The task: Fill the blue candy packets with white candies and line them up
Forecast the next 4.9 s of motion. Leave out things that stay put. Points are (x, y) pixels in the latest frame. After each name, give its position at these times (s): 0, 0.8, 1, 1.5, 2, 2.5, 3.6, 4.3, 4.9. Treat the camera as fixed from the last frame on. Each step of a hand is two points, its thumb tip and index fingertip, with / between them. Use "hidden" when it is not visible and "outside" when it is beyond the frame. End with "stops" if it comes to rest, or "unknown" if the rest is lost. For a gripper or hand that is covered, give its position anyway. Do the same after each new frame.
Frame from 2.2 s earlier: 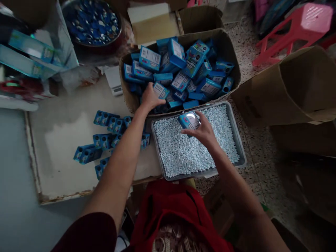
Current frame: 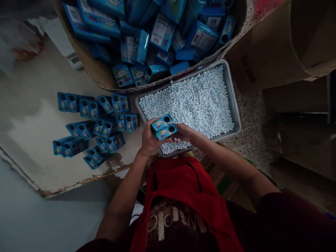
blue candy packet: (167, 132) (156, 116) (164, 115) (176, 119) (170, 122) (168, 122) (177, 118) (178, 125) (180, 122)
blue candy packet: (162, 122) (155, 111) (163, 109) (174, 113) (168, 116) (166, 116) (177, 112) (177, 118) (177, 114)
left hand: (173, 139)/(157, 119) (157, 122)/(150, 111) (162, 119)/(156, 109) (181, 123)/(172, 108) (175, 122)/(166, 112) (170, 122)/(163, 110) (177, 122)/(176, 111) (183, 123)/(174, 112) (181, 122)/(173, 110)

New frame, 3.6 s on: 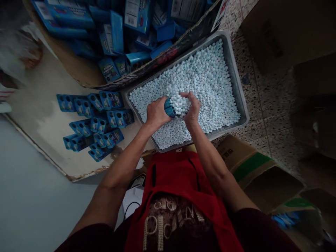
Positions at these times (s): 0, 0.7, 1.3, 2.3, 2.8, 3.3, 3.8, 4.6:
blue candy packet: (170, 111) (165, 120) (169, 116) (151, 120) (154, 117) (160, 115) (163, 121) (121, 134)
blue candy packet: (169, 104) (163, 112) (165, 107) (147, 113) (151, 109) (157, 106) (159, 111) (115, 133)
left hand: (171, 116)/(168, 103) (172, 117)/(160, 105) (171, 115)/(160, 103) (156, 124)/(145, 111) (161, 118)/(153, 104) (168, 120)/(159, 103) (168, 130)/(157, 108) (128, 132)/(111, 136)
right hand: (190, 93)/(181, 95) (195, 82)/(183, 90) (186, 82)/(174, 91) (160, 92)/(168, 85) (169, 100)/(161, 102) (196, 103)/(196, 104) (169, 127)/(167, 104) (129, 119)/(129, 117)

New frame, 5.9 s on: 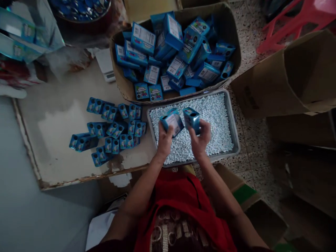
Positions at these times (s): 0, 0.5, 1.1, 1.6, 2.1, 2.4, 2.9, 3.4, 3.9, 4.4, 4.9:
blue candy packet: (172, 122) (170, 137) (161, 138) (175, 133) (181, 130) (172, 135) (174, 132) (172, 132) (176, 120) (181, 130) (178, 135)
blue candy packet: (192, 120) (174, 130) (159, 132) (174, 127) (179, 124) (170, 129) (171, 125) (171, 125) (176, 112) (180, 122) (177, 128)
left hand: (169, 125)/(167, 117) (175, 145)/(174, 133) (165, 143)/(154, 133) (173, 140)/(170, 128) (185, 137)/(178, 121) (181, 142)/(169, 126) (180, 136)/(171, 123) (176, 136)/(169, 122) (172, 122)/(175, 112) (187, 139)/(180, 121) (183, 136)/(175, 123)
right hand: (190, 128)/(196, 123) (182, 140)/(184, 130) (166, 126)/(164, 124) (194, 120)/(193, 112) (197, 117)/(190, 117) (200, 114)/(190, 115) (201, 117)/(184, 116) (198, 128)/(189, 127) (186, 117)/(189, 109) (212, 118)/(205, 120) (205, 116)/(191, 120)

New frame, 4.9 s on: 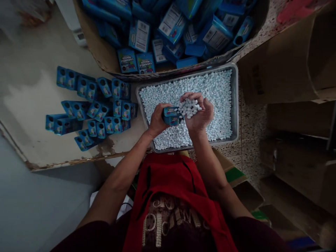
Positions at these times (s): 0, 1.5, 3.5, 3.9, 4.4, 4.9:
blue candy packet: (172, 120) (167, 115) (111, 143) stops
blue candy packet: (171, 111) (166, 108) (103, 145) stops
blue candy packet: hidden hidden (153, 108) (134, 113) (116, 84) (144, 96)
blue candy packet: hidden hidden outside (180, 0) (154, 65) (143, 95)
left hand: (178, 121)/(169, 106) (167, 114)/(164, 102) (161, 112)/(155, 97) (140, 113)/(131, 106) (118, 84)/(111, 77) (156, 101)/(148, 96)
right hand: (207, 97)/(188, 102) (206, 104)/(191, 102) (161, 101)/(162, 89) outside/(188, 12) (168, 86)/(178, 74) (158, 119)/(154, 99)

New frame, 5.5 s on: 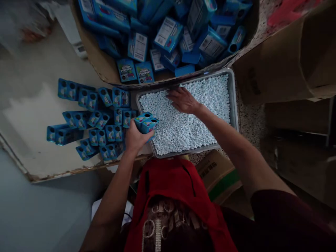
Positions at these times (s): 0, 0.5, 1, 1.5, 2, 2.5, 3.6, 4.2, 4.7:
blue candy packet: (143, 119) (162, 129) (174, 114) (174, 122) (168, 121) (162, 101) (169, 121) (158, 117) (159, 119)
blue candy packet: (149, 125) (166, 134) (180, 120) (179, 127) (172, 127) (162, 109) (171, 128) (160, 125) (163, 126)
left hand: (153, 130)/(139, 120) (162, 139)/(155, 129) (176, 125)/(168, 114) (175, 131)/(168, 118) (172, 129)/(167, 116) (154, 114)/(158, 101) (170, 130)/(169, 115) (163, 128)/(157, 113) (166, 129)/(154, 116)
right hand: (171, 106)/(167, 101) (188, 105)/(186, 96) (187, 108)/(183, 107) (200, 107)/(192, 112) (187, 118)/(176, 124) (189, 124)/(198, 117) (208, 105)/(193, 107) (179, 107)/(177, 107) (175, 112)/(179, 110)

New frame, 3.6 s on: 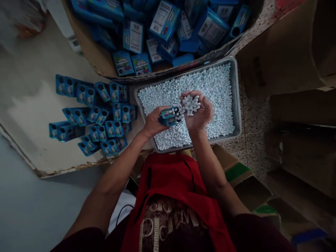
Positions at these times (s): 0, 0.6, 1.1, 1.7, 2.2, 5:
blue candy packet: (167, 113) (157, 111) (157, 113) (166, 112) (167, 113) (23, 98)
blue candy packet: (170, 121) (159, 119) (161, 120) (169, 120) (169, 121) (38, 100)
blue candy packet: (142, 64) (142, 64) (142, 64) (142, 64) (142, 64) (149, 85)
blue candy packet: (164, 20) (164, 20) (164, 20) (164, 20) (164, 20) (182, 88)
left hand: (170, 124)/(169, 108) (163, 122)/(156, 106) (165, 123)/(153, 110) (169, 124)/(165, 111) (168, 123)/(163, 109) (150, 78)/(142, 75)
right hand: (208, 94)/(192, 98) (179, 99)/(176, 100) (175, 105)/(179, 103) (185, 105)/(177, 112) (201, 108)/(196, 111) (179, 101)/(190, 90)

